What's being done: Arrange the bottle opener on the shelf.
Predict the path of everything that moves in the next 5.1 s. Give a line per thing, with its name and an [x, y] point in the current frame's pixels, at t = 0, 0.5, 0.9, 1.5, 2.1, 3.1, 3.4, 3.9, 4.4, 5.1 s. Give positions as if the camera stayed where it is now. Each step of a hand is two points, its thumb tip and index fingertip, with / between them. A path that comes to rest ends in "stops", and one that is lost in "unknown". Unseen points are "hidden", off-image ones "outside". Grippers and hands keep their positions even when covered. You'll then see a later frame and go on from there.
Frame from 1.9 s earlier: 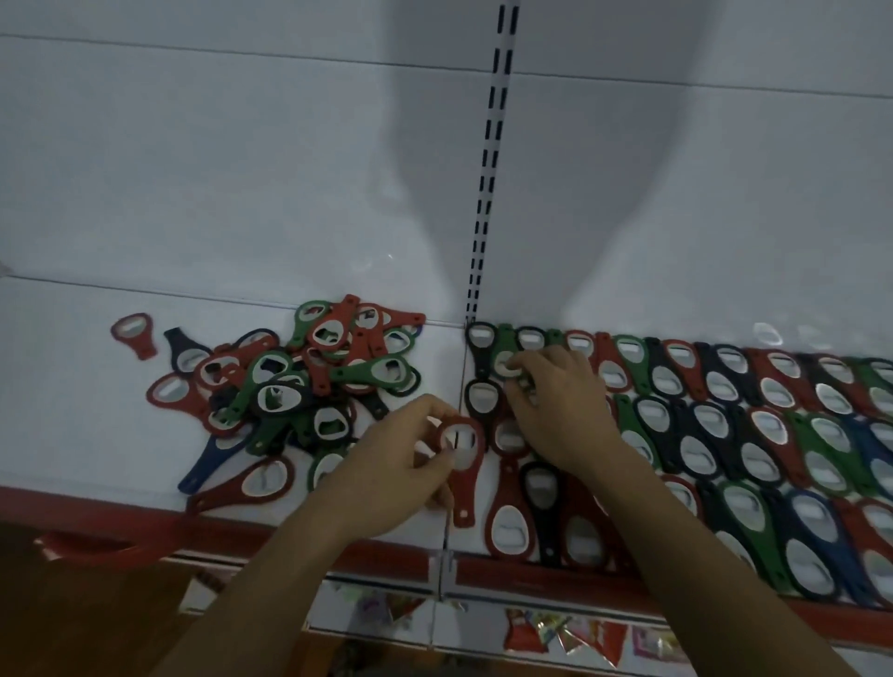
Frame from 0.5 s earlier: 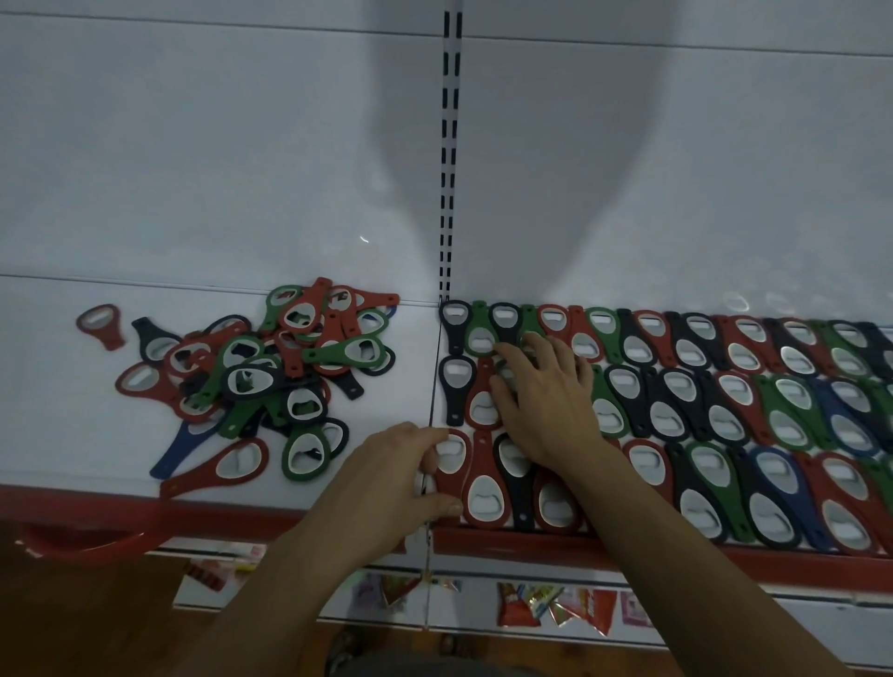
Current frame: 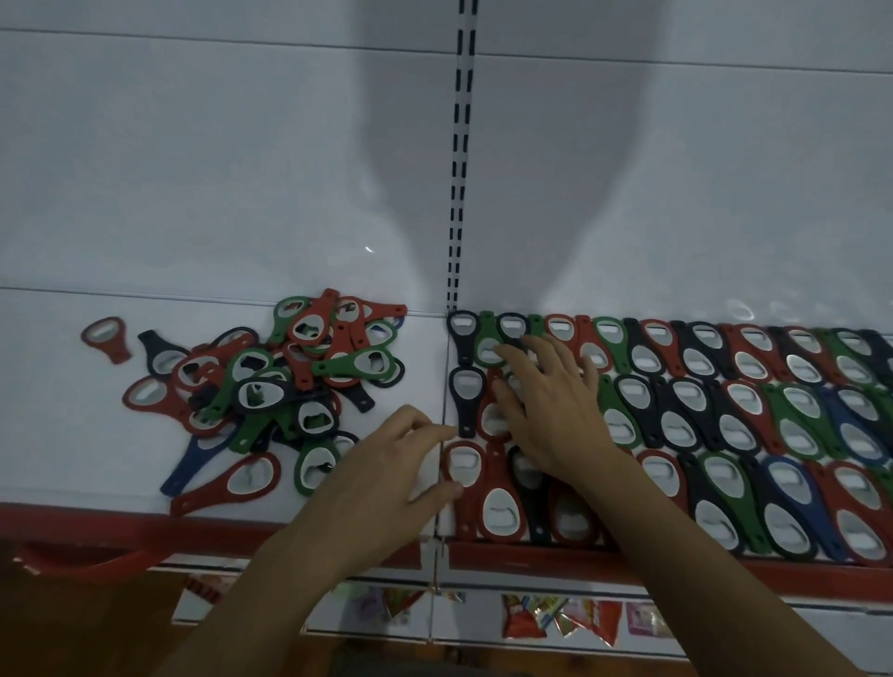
pile of mixed bottle openers: [265, 388] [243, 368] [156, 354] [58, 351] [112, 363] [126, 356] stops
bunch of bottle openers: hidden hidden hidden hidden hidden [58, 295] [89, 300] [228, 327] [316, 327] [330, 350]
small red bottle opener: hidden hidden hidden hidden hidden hidden hidden [266, 275] [423, 304] [396, 331]
left hand: [467, 482]/[463, 425] [318, 460]/[322, 387] [165, 417]/[176, 360] [30, 383]/[58, 298] [100, 374]/[131, 295] [88, 302]/[60, 232] [59, 240]/[151, 257] [228, 286]/[260, 289] [319, 307]/[358, 292] [348, 317]/[350, 297]
right hand: [501, 379]/[501, 349] [312, 336]/[320, 301] [203, 318]/[226, 296] [172, 356]/[156, 293] [164, 351]/[132, 284] [144, 260]/[139, 267] [103, 259]/[102, 272] [261, 270]/[253, 302] [422, 301]/[422, 304] [402, 315]/[411, 317]

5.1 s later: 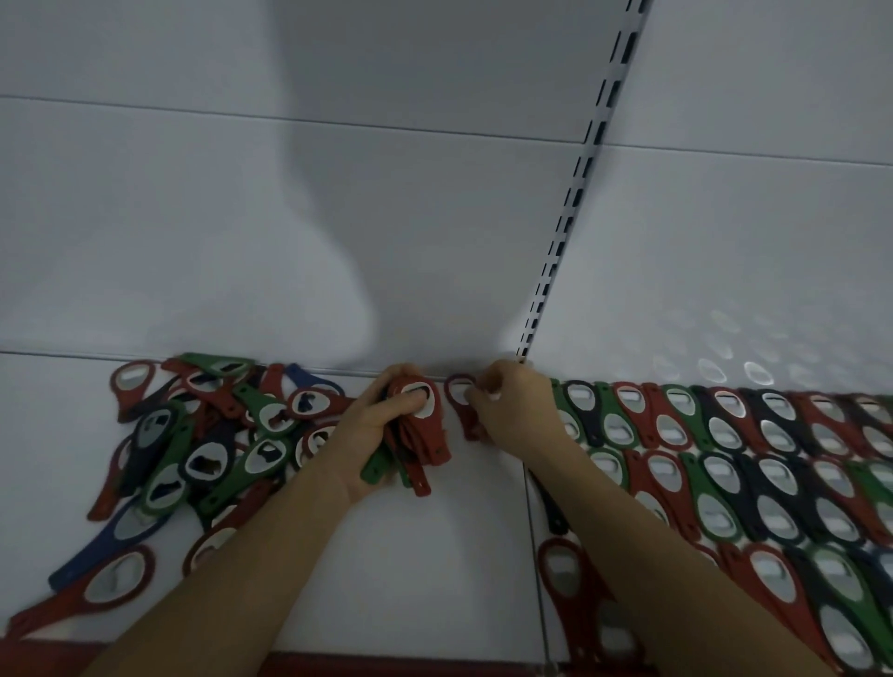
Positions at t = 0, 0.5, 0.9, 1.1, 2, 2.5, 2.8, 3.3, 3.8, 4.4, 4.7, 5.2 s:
bunch of bottle openers: [409, 433] [377, 417] [335, 416] [337, 419] [434, 388] [374, 402] [333, 397] [388, 391] [386, 385] [320, 426] [304, 396] hidden
small red bottle opener: [465, 402] [467, 410] [468, 403] [468, 400] [469, 388] [468, 388] [467, 389] [465, 389] [464, 386] [465, 382] [465, 379] [463, 388]
small red bottle opener: hidden [470, 373] [422, 412] [417, 417] [449, 417] [445, 414] stops
small red bottle opener: hidden hidden hidden hidden hidden [399, 375] [406, 391] [405, 400] [411, 397] [396, 396] stops
small green bottle opener: hidden hidden hidden hidden hidden hidden hidden hidden hidden [381, 367] [375, 422] [380, 408]
left hand: [430, 398]/[427, 373] [403, 388]/[389, 368] [349, 390]/[350, 358] [366, 404]/[375, 390] [456, 419]/[461, 401] [421, 354]/[418, 348] [367, 379]/[371, 358] [401, 424]/[410, 405] [406, 396]/[420, 373] [339, 374]/[338, 342] [330, 383]/[345, 380] [383, 421]/[393, 406]
right hand: [474, 387]/[481, 387] [464, 396]/[474, 374] [444, 413]/[430, 406] [444, 404]/[419, 394] [471, 417]/[463, 406] [395, 393]/[405, 365] [411, 389]/[415, 377] [463, 420]/[460, 395] [450, 416]/[456, 382] [401, 386]/[401, 371] [378, 385]/[367, 384] [456, 414]/[464, 389]

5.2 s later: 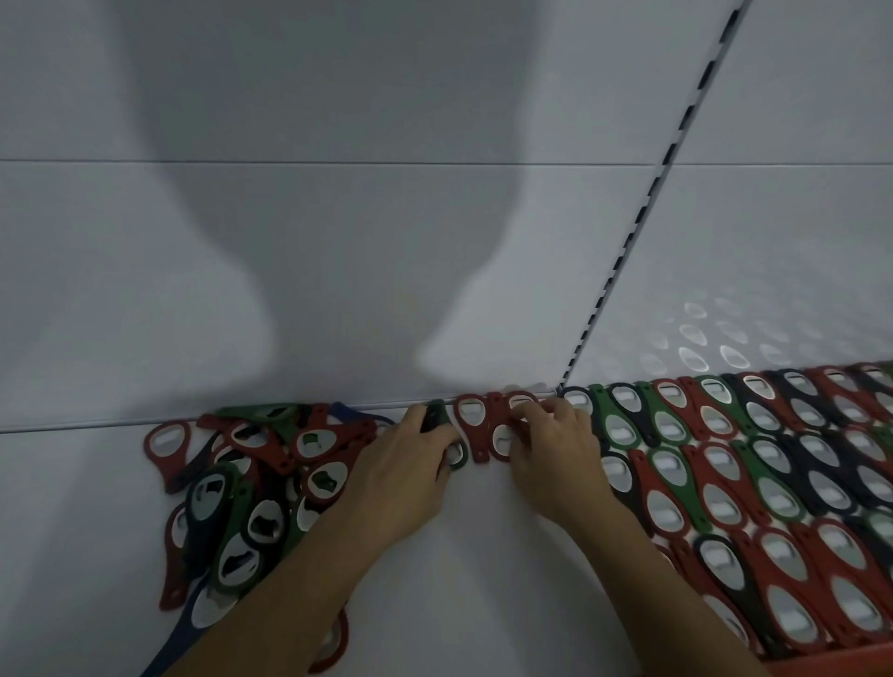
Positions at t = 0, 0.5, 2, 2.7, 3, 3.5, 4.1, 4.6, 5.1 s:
bunch of bottle openers: hidden hidden [346, 507] [388, 468] [408, 450] [447, 486] [462, 498] [448, 495] hidden
small red bottle opener: [500, 431] [504, 433] hidden hidden hidden hidden [519, 435] stops
medium red bottle opener: hidden hidden hidden hidden [425, 431] [523, 468] [563, 515] [576, 524] [564, 510]
black bottle opener: hidden hidden hidden hidden hidden [471, 456] [494, 493] [559, 468] [538, 539]
left hand: [451, 452]/[456, 435] [452, 454]/[467, 431] [386, 425]/[406, 407] [430, 453]/[433, 427] [433, 420]/[449, 372] [475, 434]/[468, 393] [500, 460]/[492, 427] [464, 449]/[482, 414] [526, 530]/[518, 486]
right hand: [518, 435]/[518, 408] [520, 438]/[517, 409] [423, 388]/[437, 389] [514, 435]/[514, 405] [471, 418]/[470, 405] [511, 449]/[511, 437] [598, 507]/[555, 499] [570, 457]/[564, 447] [571, 553]/[537, 526]

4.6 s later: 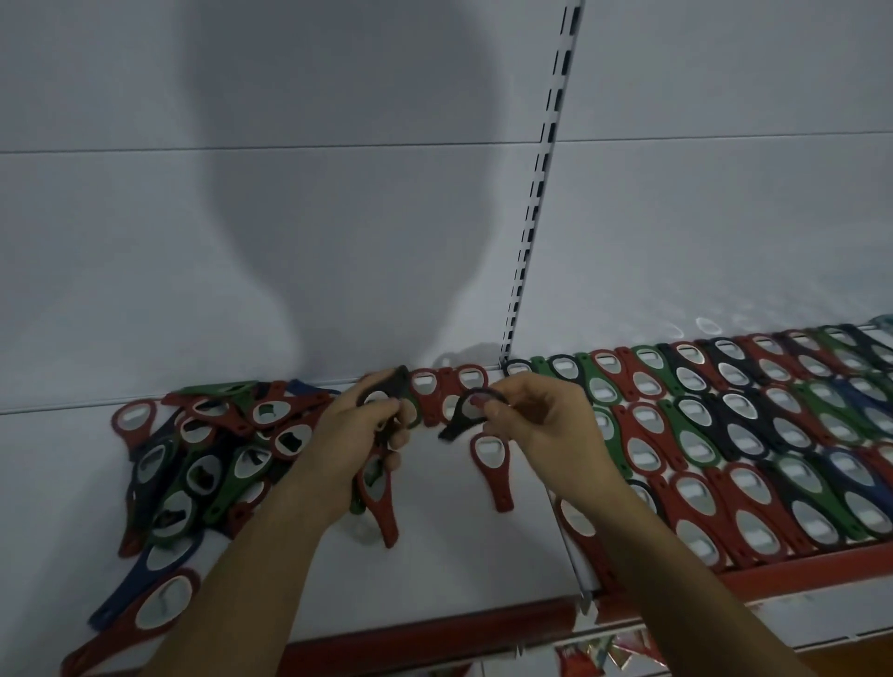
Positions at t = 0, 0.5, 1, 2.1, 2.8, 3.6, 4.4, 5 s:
bunch of bottle openers: [380, 447] hidden hidden [326, 491] [339, 450] hidden hidden hidden
black bottle opener: [470, 412] [460, 482] [466, 472] [469, 471] hidden hidden hidden hidden
black bottle opener: hidden hidden hidden [466, 412] [415, 491] [420, 471] [434, 463] [433, 462]
medium red bottle opener: hidden hidden hidden hidden [367, 447] [364, 465] [395, 444] [400, 474]
left hand: [396, 406]/[410, 373] [453, 477]/[450, 441] [470, 480]/[476, 451] [399, 378]/[389, 393] [361, 417]/[354, 377] [369, 459]/[359, 437] [390, 452]/[393, 447] [398, 462]/[392, 442]
right hand: [488, 407]/[481, 398] [495, 497]/[465, 474] [512, 455]/[488, 441] [499, 384]/[483, 386] [392, 446]/[399, 436] [400, 485]/[400, 437] [435, 481]/[430, 453] [445, 477]/[435, 442]

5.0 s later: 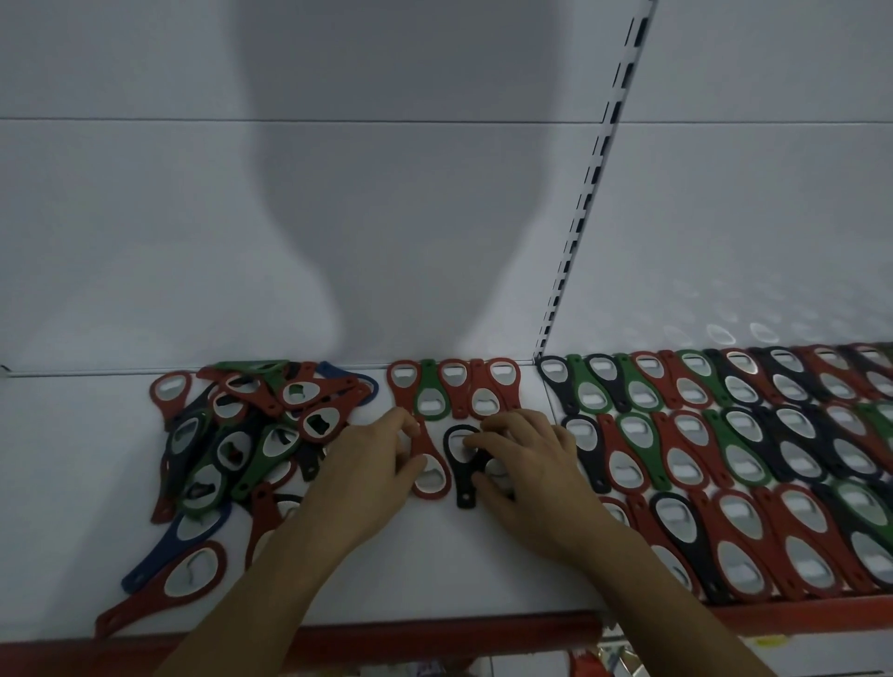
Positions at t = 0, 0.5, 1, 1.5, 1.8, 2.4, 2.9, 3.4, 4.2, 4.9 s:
pile of mixed bottle openers: [234, 447] [234, 447] [234, 447] [234, 447] [234, 447] [234, 447] [234, 447] [234, 447] [209, 446] [157, 460]
bunch of bottle openers: hidden hidden hidden [368, 445] [333, 422] hidden hidden [315, 480] hidden hidden
black bottle opener: hidden hidden hidden hidden hidden [493, 467] [494, 467] hidden hidden [440, 467]
medium green bottle opener: hidden hidden hidden [398, 413] [387, 425] [392, 456] [404, 450] [409, 457] stops
stack of mixed bottle openers: hidden hidden hidden hidden hidden hidden hidden hidden [109, 453] [90, 415]
left hand: [425, 454]/[419, 433] [440, 485]/[432, 430] [443, 486]/[435, 432] [386, 400]/[396, 348] [364, 403]/[374, 386] [397, 503]/[397, 443] [421, 491]/[414, 435] [319, 397]/[337, 391] [108, 447]/[97, 387] [99, 378]/[131, 355]
right hand: [472, 473]/[463, 436] [472, 468]/[463, 435] [472, 448]/[460, 430] [422, 418]/[428, 391] [401, 430]/[405, 426] [523, 461]/[518, 426] [527, 466]/[520, 433] [407, 442]/[400, 405] [219, 416]/[206, 355] [231, 328]/[221, 316]

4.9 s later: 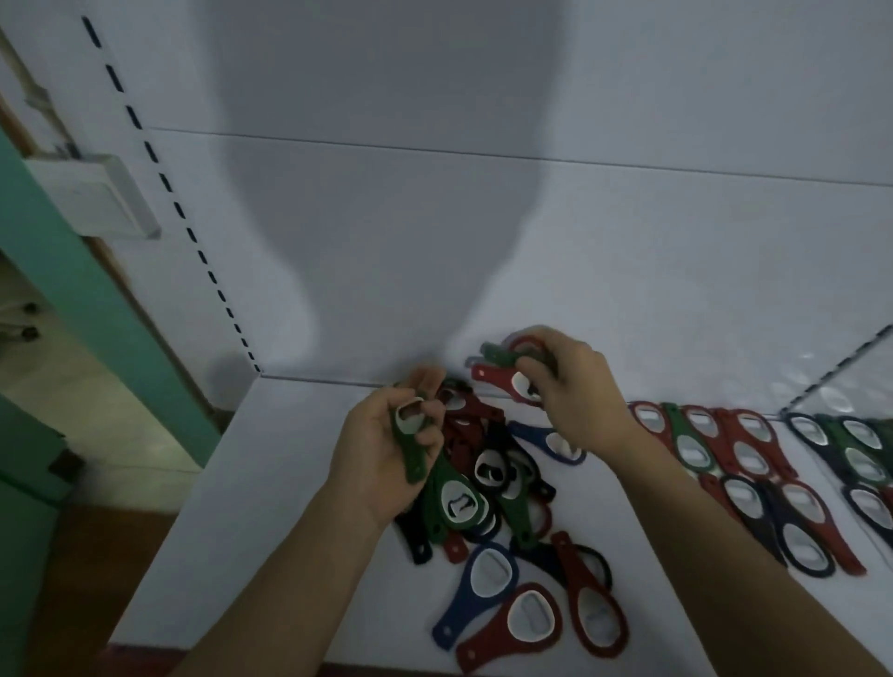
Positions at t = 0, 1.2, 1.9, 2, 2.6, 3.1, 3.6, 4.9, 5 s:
pile of mixed bottle openers: [481, 489] [439, 479] [447, 529] stops
stack of mixed bottle openers: [410, 433] [376, 406] [372, 437] [378, 440] [432, 439] [387, 449] [423, 448] [713, 491] [729, 494]
large green bottle opener: hidden hidden hidden hidden hidden hidden [556, 481] [855, 546] [877, 564]
left hand: [427, 399]/[438, 375] [394, 375]/[396, 347] [389, 385]/[397, 380] [398, 400]/[403, 372] [444, 383]/[477, 389] [399, 410]/[416, 372] [447, 396]/[463, 396] [719, 459]/[731, 444] [737, 471]/[742, 446]
right hand: [526, 357]/[511, 343] [403, 456]/[465, 384] [467, 405]/[458, 390] [482, 406]/[467, 395] [450, 353]/[434, 346] [448, 486]/[493, 439] [505, 405]/[502, 395] [821, 389]/[829, 453] [836, 415]/[845, 474]

